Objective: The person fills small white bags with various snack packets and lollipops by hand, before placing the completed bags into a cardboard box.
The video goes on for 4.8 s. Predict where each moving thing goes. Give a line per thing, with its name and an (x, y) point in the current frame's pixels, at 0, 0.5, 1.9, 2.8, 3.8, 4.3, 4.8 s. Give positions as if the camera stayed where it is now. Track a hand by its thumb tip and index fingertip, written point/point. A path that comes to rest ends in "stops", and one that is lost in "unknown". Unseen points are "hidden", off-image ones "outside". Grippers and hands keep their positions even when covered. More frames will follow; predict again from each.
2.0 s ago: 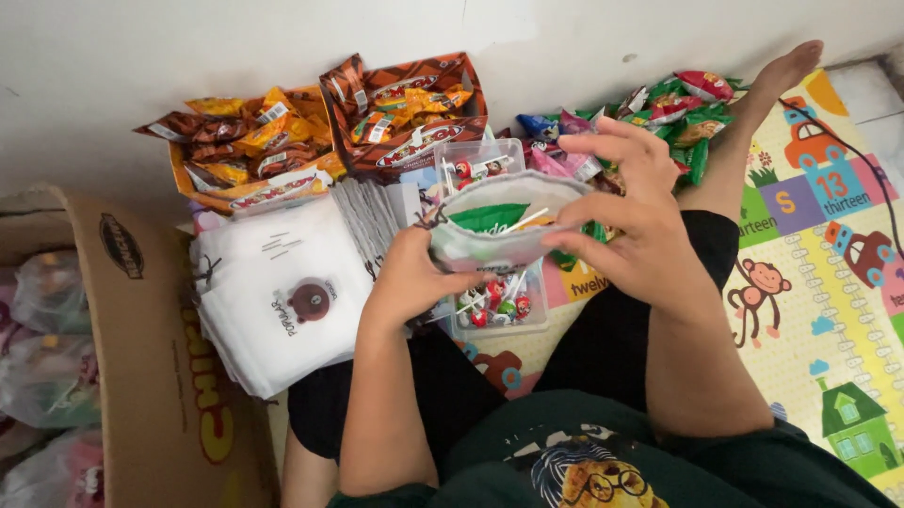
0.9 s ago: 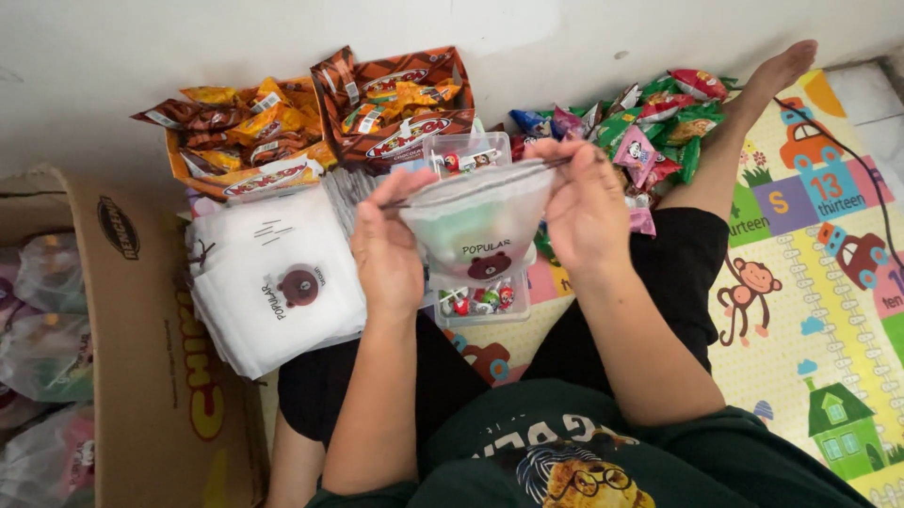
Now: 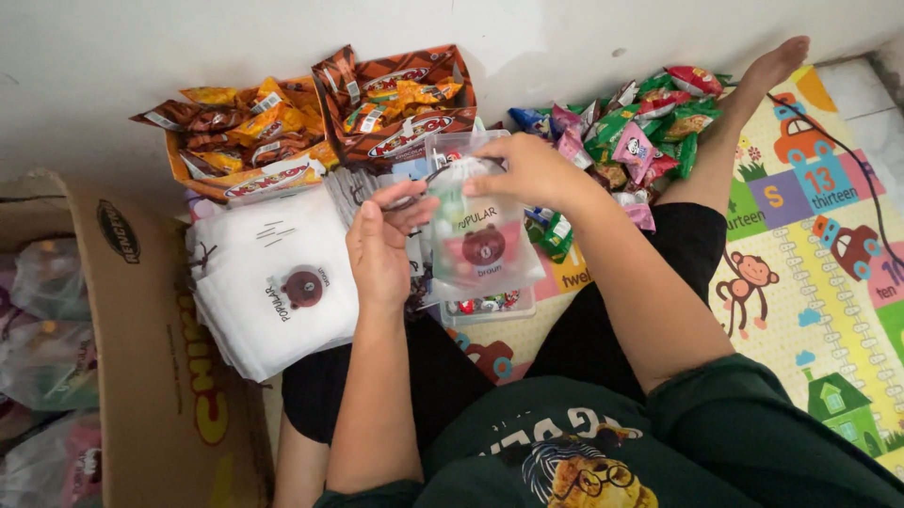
white drawstring bag with bear print: (483, 233) (487, 194) (472, 183) (467, 203) (504, 239) (510, 268) (522, 270)
left hand: (364, 205)/(406, 182) (504, 240)/(441, 163) (421, 222)/(430, 200) (420, 233)/(425, 225) (454, 231)/(462, 239) (470, 247)/(457, 238) (516, 256)/(507, 254)
right hand: (465, 189)/(471, 162) (486, 123)/(497, 114) (533, 222)/(531, 215) (502, 264)/(509, 258) (566, 216)/(575, 219) (579, 237)/(592, 238) (560, 264)/(562, 220)

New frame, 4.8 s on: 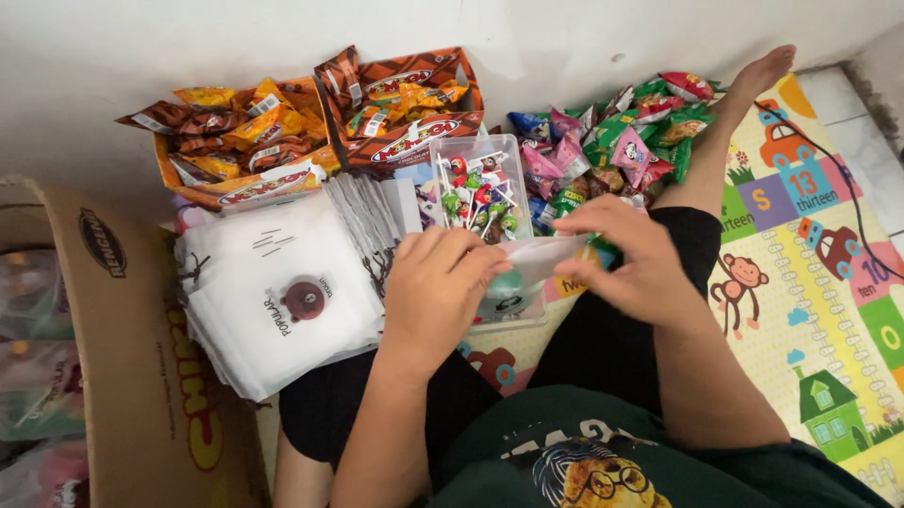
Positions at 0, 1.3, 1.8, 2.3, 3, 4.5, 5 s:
white drawstring bag with bear print: (516, 275) (484, 224) (476, 256) (101, 492) outside hidden hidden
left hand: (510, 261)/(500, 259) (461, 281)/(447, 197) (485, 332)/(441, 235) (182, 490)/(78, 474) outside outside unknown
right hand: (553, 268)/(554, 224) (518, 307)/(505, 304) (501, 310)/(506, 223) (539, 289)/(533, 234) (541, 272)/(541, 229) (530, 239)/(530, 199) (633, 134)/(648, 99)

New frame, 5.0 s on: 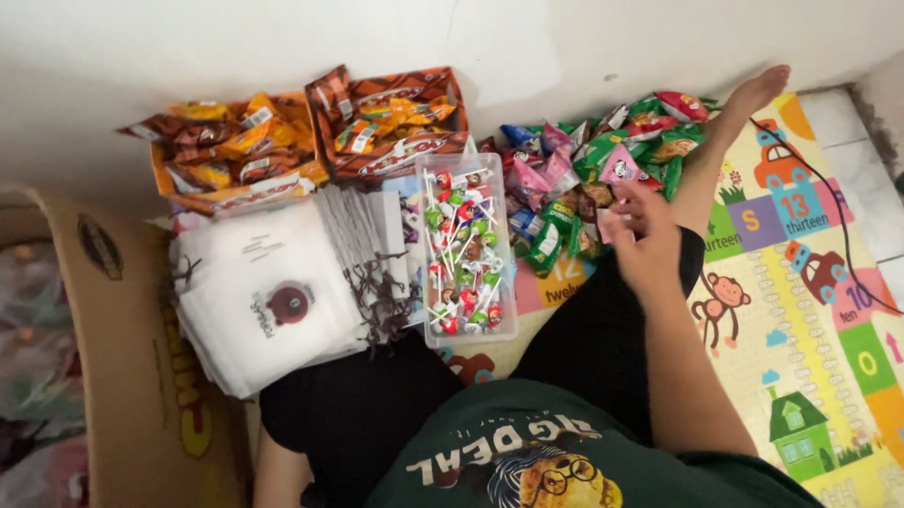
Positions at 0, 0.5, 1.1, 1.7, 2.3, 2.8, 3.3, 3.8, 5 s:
green Garuda Rosta snack packet: hidden hidden (613, 245) (550, 289) (529, 288) (544, 198) (512, 167) (535, 154) (535, 154)
right hand: (602, 215)/(622, 183) (612, 151)/(645, 150) (589, 255)/(631, 204) (549, 279)/(544, 259) (533, 313)/(544, 257) (547, 219)/(576, 171) (510, 185)/(566, 131) (625, 196)/(634, 188) (604, 274)/(603, 274)

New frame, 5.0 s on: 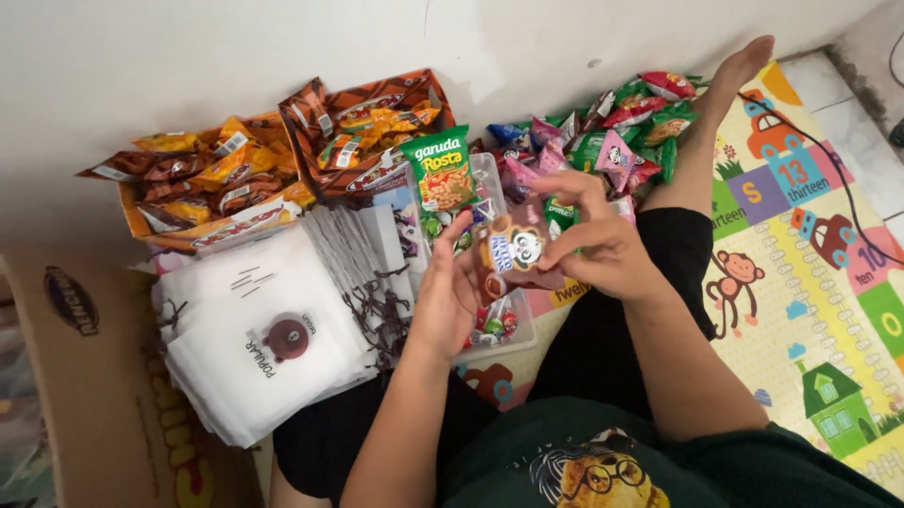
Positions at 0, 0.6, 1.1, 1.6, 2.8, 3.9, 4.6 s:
brown Hello Panda snack packet: (511, 254) (483, 247) (473, 188) (452, 192) (446, 182) stops
small orange snack packet: hidden hidden hidden hidden (424, 201) (497, 250) (451, 200)
left hand: (445, 245)/(466, 219) (483, 258)/(452, 232) (468, 252)/(449, 224) (425, 244)/(411, 222) (414, 264)/(428, 219) (469, 265)/(476, 235) (434, 255)/(438, 217)
right hand: (543, 256)/(541, 258) (489, 271)/(496, 216) (476, 205)/(489, 142) (456, 205)/(453, 164) (445, 232)/(437, 232) (484, 251)/(492, 201) (466, 206)/(456, 183)

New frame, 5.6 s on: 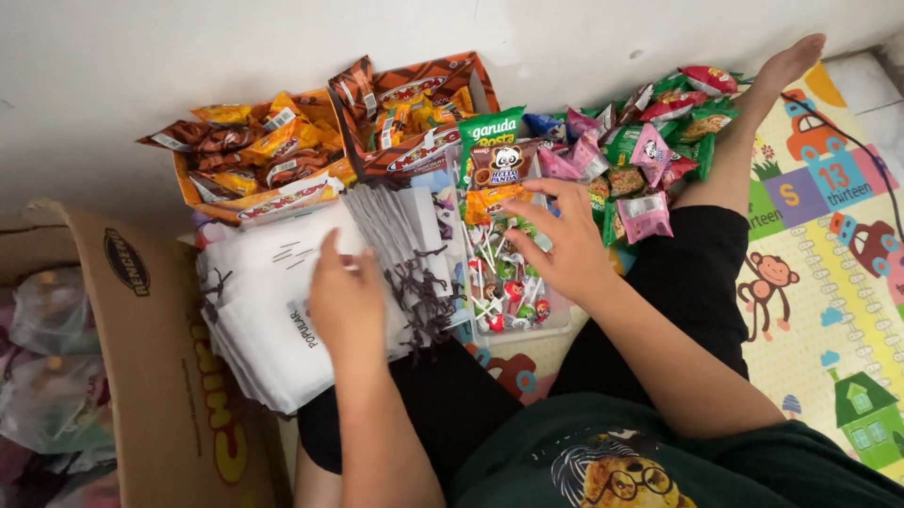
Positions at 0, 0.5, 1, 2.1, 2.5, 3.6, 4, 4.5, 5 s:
white drawstring bag with bear print: (297, 299) (297, 299) (292, 329) (463, 212) (466, 230) (363, 269) (377, 258) (389, 256) (402, 252)
green Garuda Rosta snack packet: (492, 138) (492, 138) (492, 138) (492, 138) (492, 138) (488, 156) (502, 164) (522, 226) (490, 243)
left hand: (358, 257)/(329, 238) (275, 351)/(218, 353) (211, 337)/(202, 325) (496, 247)/(485, 230) (479, 270)/(493, 237) (410, 282)/(419, 237) (433, 266)/(436, 217) (445, 267)/(446, 211) (470, 274)/(471, 212)
right hand: (505, 229)/(500, 200) (507, 241)/(499, 216) (506, 251)/(499, 228) (481, 269)/(481, 269) (517, 247)/(525, 221) (503, 148)/(500, 122) (517, 174)/(520, 133) (550, 227)/(562, 157) (516, 254)/(514, 207)

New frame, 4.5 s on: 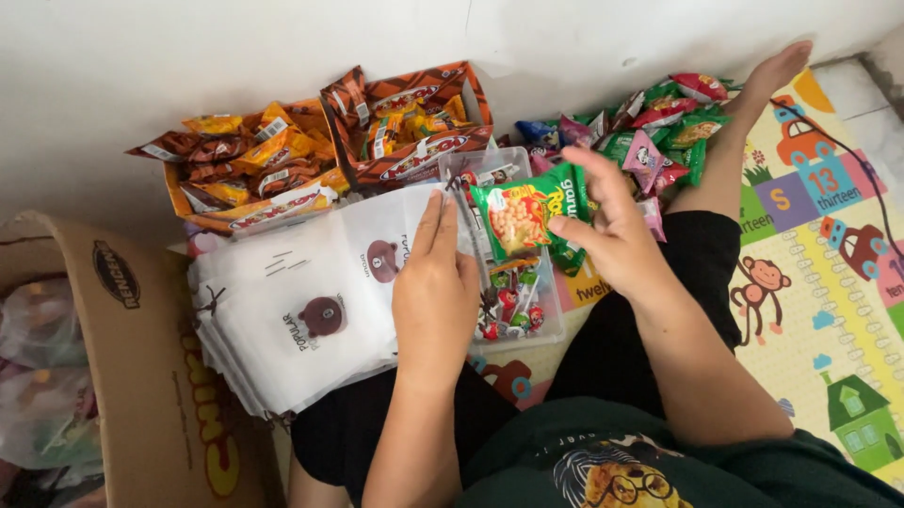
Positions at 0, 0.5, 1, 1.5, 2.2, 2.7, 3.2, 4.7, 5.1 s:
white drawstring bag with bear print: (395, 247) (409, 241) (458, 239) (507, 246) (534, 242) (532, 245) (483, 220) (476, 213) (508, 222)
green Garuda Rosta snack packet: (530, 213) (497, 232) (462, 233) (484, 233) (502, 225) (510, 230) (457, 211) (434, 213) (467, 217)
brown Hello Panda snack packet: hidden hidden hidden hidden hidden hidden hidden (627, 190) (565, 225)
left hand: (450, 259)/(451, 203) (476, 266)/(477, 204) (534, 287)/(550, 230) (418, 224)/(361, 179) (501, 296)/(478, 238) (499, 281)/(462, 216) (458, 241)/(437, 218) (454, 227)/(439, 194) (495, 274)/(460, 200)
right hand: (554, 219)/(567, 149) (520, 247)/(518, 200) (514, 254)/(510, 246) (536, 240)/(531, 229) (580, 246)/(576, 235) (574, 215)/(570, 198) (583, 212)/(579, 191) (613, 198)/(611, 188) (561, 249)/(576, 218)

